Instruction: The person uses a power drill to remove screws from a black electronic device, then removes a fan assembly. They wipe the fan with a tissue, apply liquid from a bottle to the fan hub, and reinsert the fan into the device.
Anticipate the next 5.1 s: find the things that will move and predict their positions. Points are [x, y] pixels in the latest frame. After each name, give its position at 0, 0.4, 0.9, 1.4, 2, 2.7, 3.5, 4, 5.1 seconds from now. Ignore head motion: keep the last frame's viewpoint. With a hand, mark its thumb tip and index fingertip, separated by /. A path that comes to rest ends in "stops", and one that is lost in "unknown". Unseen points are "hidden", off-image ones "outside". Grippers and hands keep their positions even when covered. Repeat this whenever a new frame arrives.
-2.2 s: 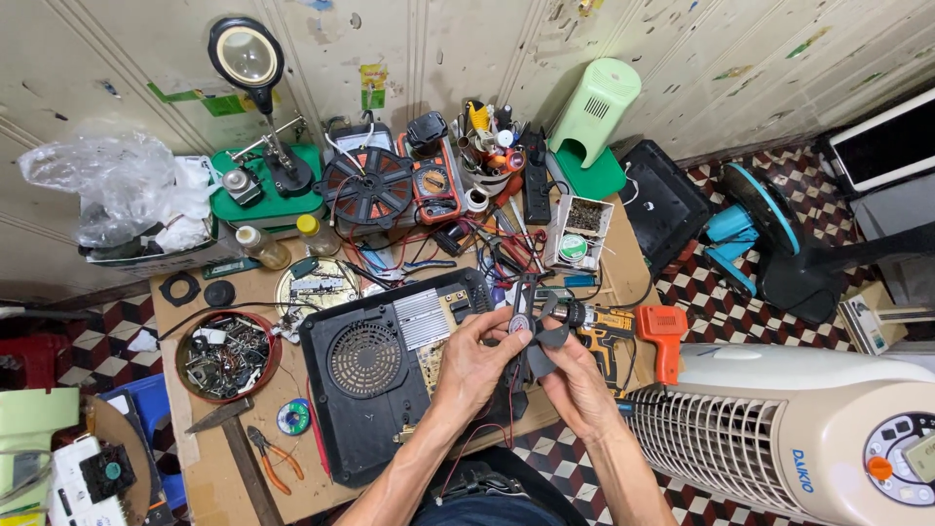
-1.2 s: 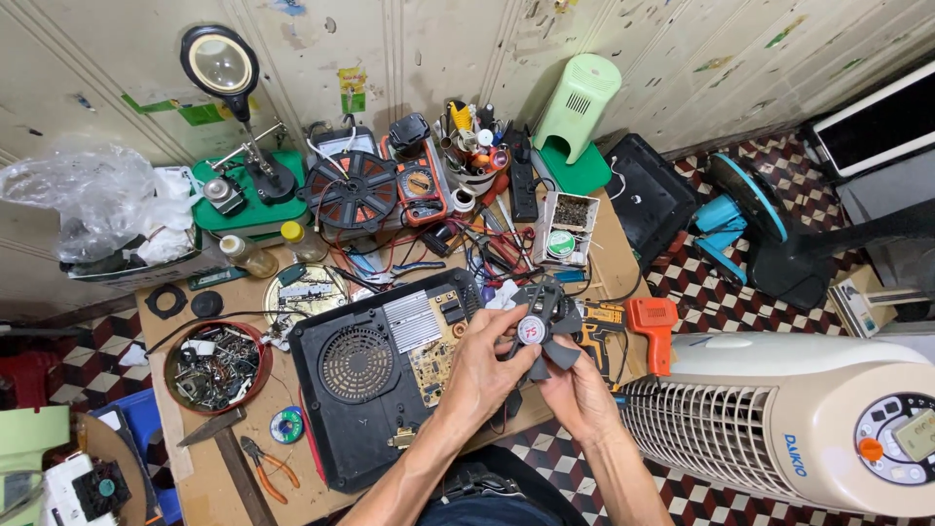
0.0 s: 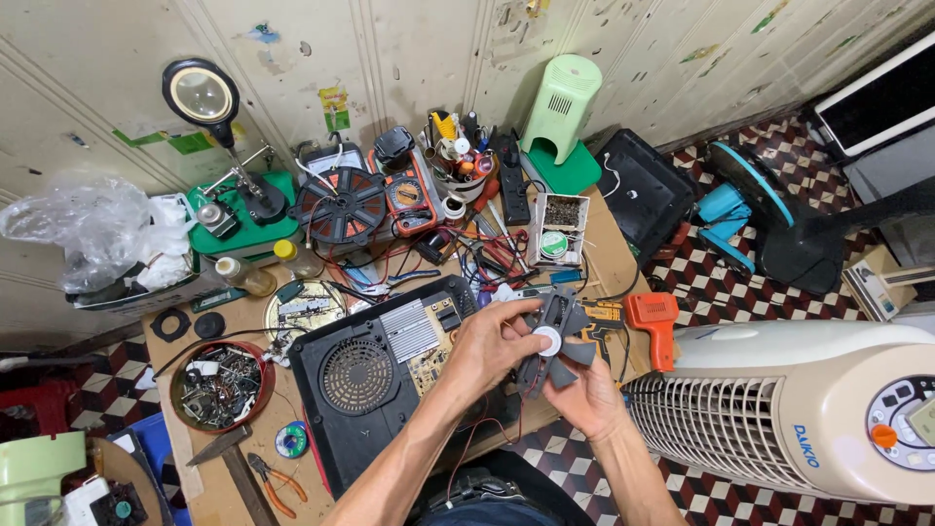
black cooling fan assembly: [549, 340] [552, 339] [554, 330] [534, 329] [531, 336] [528, 340] [515, 338] stops
left hand: [547, 347]/[537, 303] [536, 321]/[539, 313] [558, 356]/[540, 313] [525, 330]/[519, 314] [515, 340]/[520, 329] [514, 343]/[518, 333] [498, 340]/[502, 330] stops
right hand: [573, 341]/[555, 333] [573, 332]/[545, 330] [576, 331]/[553, 324] [554, 334]/[548, 304] [582, 312]/[572, 311] [579, 330]/[563, 328] [541, 339]/[534, 319] [535, 347]/[527, 323] [531, 352]/[529, 316]

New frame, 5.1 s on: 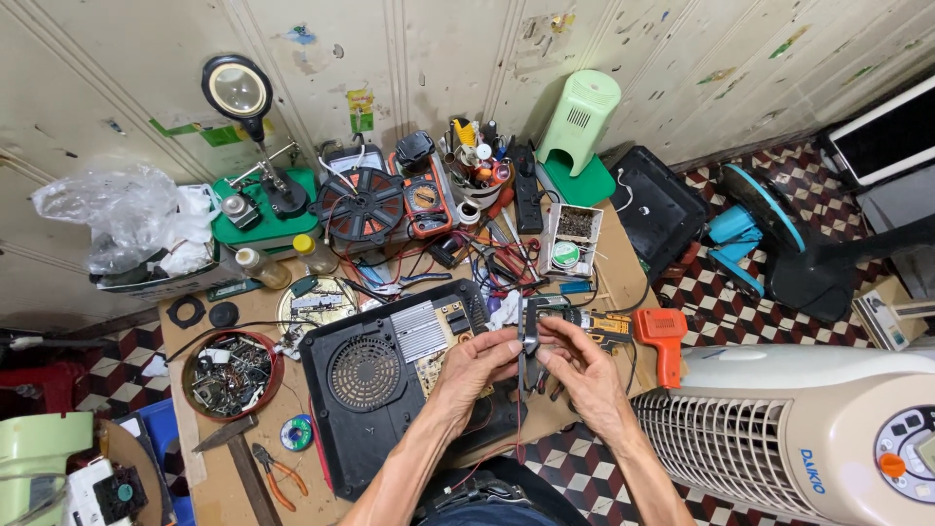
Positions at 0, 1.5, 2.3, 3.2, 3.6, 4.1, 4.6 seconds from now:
black cooling fan assembly: [529, 342] [501, 336] [539, 315] [498, 287] [454, 266] [436, 254] [420, 279]
left hand: [512, 344]/[518, 335] [477, 345]/[490, 338] [537, 320]/[535, 308] [491, 281]/[493, 283] [414, 264]/[443, 256] [360, 278]/[427, 252] [374, 289]/[411, 279]
right hand: [542, 356]/[542, 321] [524, 344]/[528, 313] [568, 308]/[561, 287] [536, 268]/[522, 261] [473, 262]/[456, 230] [447, 258]/[451, 233] [450, 281]/[447, 256]

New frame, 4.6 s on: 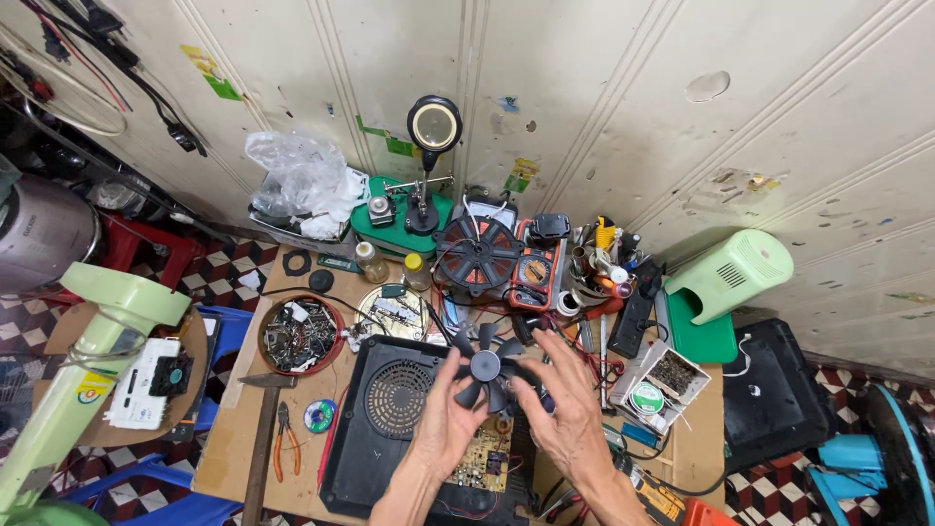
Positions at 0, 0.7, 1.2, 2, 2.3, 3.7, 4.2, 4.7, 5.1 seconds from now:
black cooling fan assembly: [486, 365] [332, 395] [330, 444] [550, 412] [627, 446] [589, 404] [607, 420] [638, 437] [633, 428]
clear oil bottle with white cap: [373, 263] [373, 263] [381, 278] [700, 454] [769, 504] [784, 519] outside outside outside
left hand: [442, 352]/[478, 359] [321, 400]/[339, 396] [333, 461]/[332, 439] [553, 456]/[557, 418] [579, 433]/[625, 448] [594, 428]/[577, 384] [613, 441]/[593, 397] [642, 461]/[622, 408] [634, 454]/[623, 400]
right hand: [513, 390]/[523, 365] [394, 301]/[376, 315] [399, 270]/[375, 272] [715, 452]/[691, 431] [781, 506]/[748, 477] [790, 512]/[765, 480] outside/[776, 510] outside outside/[776, 517]

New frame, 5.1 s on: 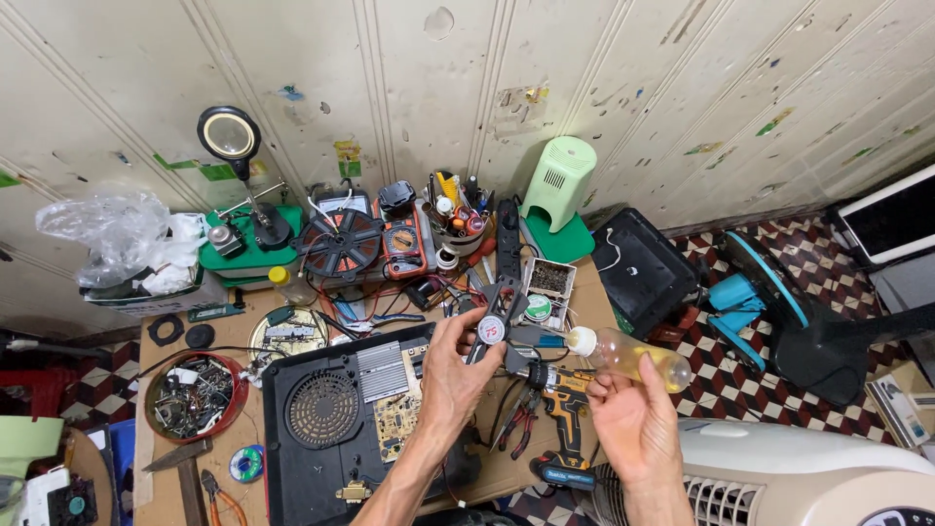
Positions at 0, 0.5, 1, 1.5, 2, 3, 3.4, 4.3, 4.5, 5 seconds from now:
black cooling fan assembly: [495, 329] [474, 332] [471, 339] [475, 343] [479, 343] [498, 334] [488, 327] [487, 328] [487, 329] [479, 325]
clear oil bottle with white cap: [631, 359] [610, 350] [606, 349] [601, 351] [599, 351] [617, 357] stops
left hand: [501, 348]/[481, 311] [482, 355]/[462, 317] [477, 358]/[451, 315] [481, 365]/[450, 320] [482, 366]/[460, 321] [500, 351]/[485, 324] [489, 338]/[478, 317] [484, 339]/[482, 330] [484, 338]/[485, 330] [485, 338]/[466, 333]
right hand: [647, 358]/[628, 346] [625, 346]/[612, 339] [620, 346]/[607, 339] [616, 349]/[603, 342] [615, 349]/[600, 343] [636, 354]/[612, 346] [635, 351]/[610, 342] [634, 355]/[611, 347] stops

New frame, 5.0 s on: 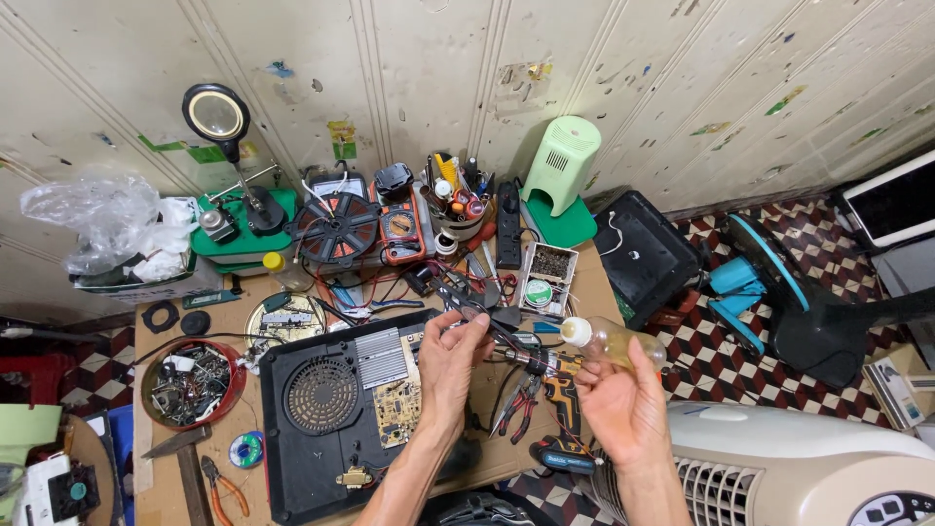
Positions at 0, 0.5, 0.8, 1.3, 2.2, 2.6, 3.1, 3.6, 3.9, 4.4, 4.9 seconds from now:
black cooling fan assembly: [476, 307] [431, 308] [433, 317] [439, 327] [446, 333] [466, 333] [410, 373] [388, 365] [401, 347] [467, 293] [478, 295]
clear oil bottle with white cap: [614, 343] [629, 344] [653, 347] [612, 295] [593, 288] stops
crumpled white tissue: hidden [465, 344] [465, 344] [465, 344] [465, 344] [465, 344] [465, 344] [457, 370] [471, 348] [506, 287] [511, 287]
left hand: [482, 320]/[463, 316] [436, 322]/[415, 315] [437, 327]/[419, 323] [443, 336]/[421, 336] [454, 344]/[428, 338] [475, 345]/[445, 336] [413, 373]/[412, 378] [387, 363]/[398, 367] [402, 348]/[407, 353] [471, 297]/[477, 300] [486, 306]/[489, 291]
right hand: [635, 340]/[611, 332] [652, 343]/[614, 338] [669, 347]/[624, 344] [620, 292]/[597, 305] [626, 302]/[603, 314] [489, 332]/[475, 324] [442, 352]/[425, 357] [455, 365]/[460, 354] [480, 346]/[488, 343] [531, 281]/[535, 260] [509, 295]/[511, 270]

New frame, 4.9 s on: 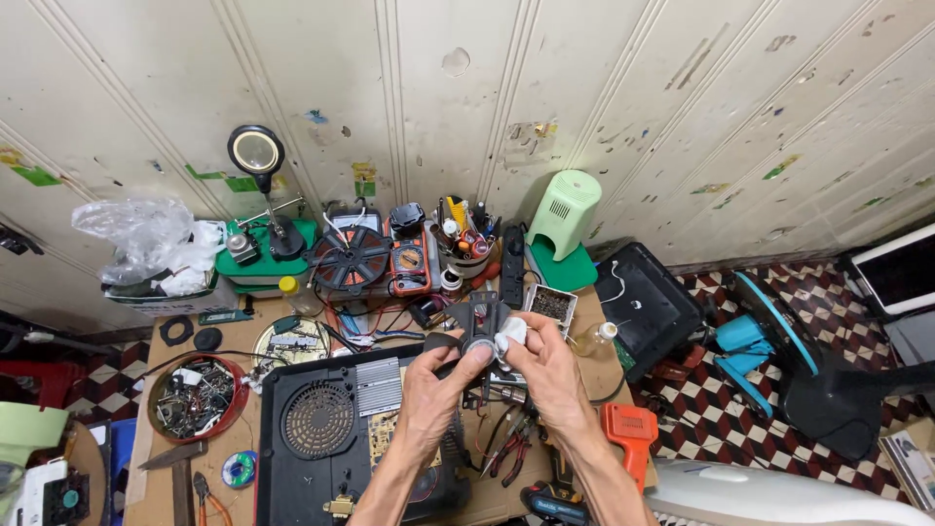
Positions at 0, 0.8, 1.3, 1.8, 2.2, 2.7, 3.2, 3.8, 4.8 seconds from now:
black cooling fan assembly: [478, 340] [454, 331] [447, 326] [449, 336] [460, 347] [462, 340] [462, 338] [451, 330] [461, 342]
crumpled white tissue: [511, 335] [493, 320] [531, 301] [485, 334] [496, 333] [507, 318] [492, 342] [523, 330] [498, 317]
left hand: [484, 353]/[488, 338] [460, 338]/[461, 322] [447, 325]/[460, 327] [450, 337]/[457, 337] [461, 350]/[469, 353] [472, 353]/[467, 332] [466, 350]/[459, 339] [451, 336]/[455, 333] [456, 350]/[469, 348]
right hand: [507, 343]/[511, 319] [481, 325]/[483, 308] [534, 294]/[539, 283] [486, 339]/[484, 324] [485, 330]/[490, 321] [489, 320]/[497, 307] [486, 342]/[486, 327] [526, 330]/[529, 324] [494, 330]/[492, 319]

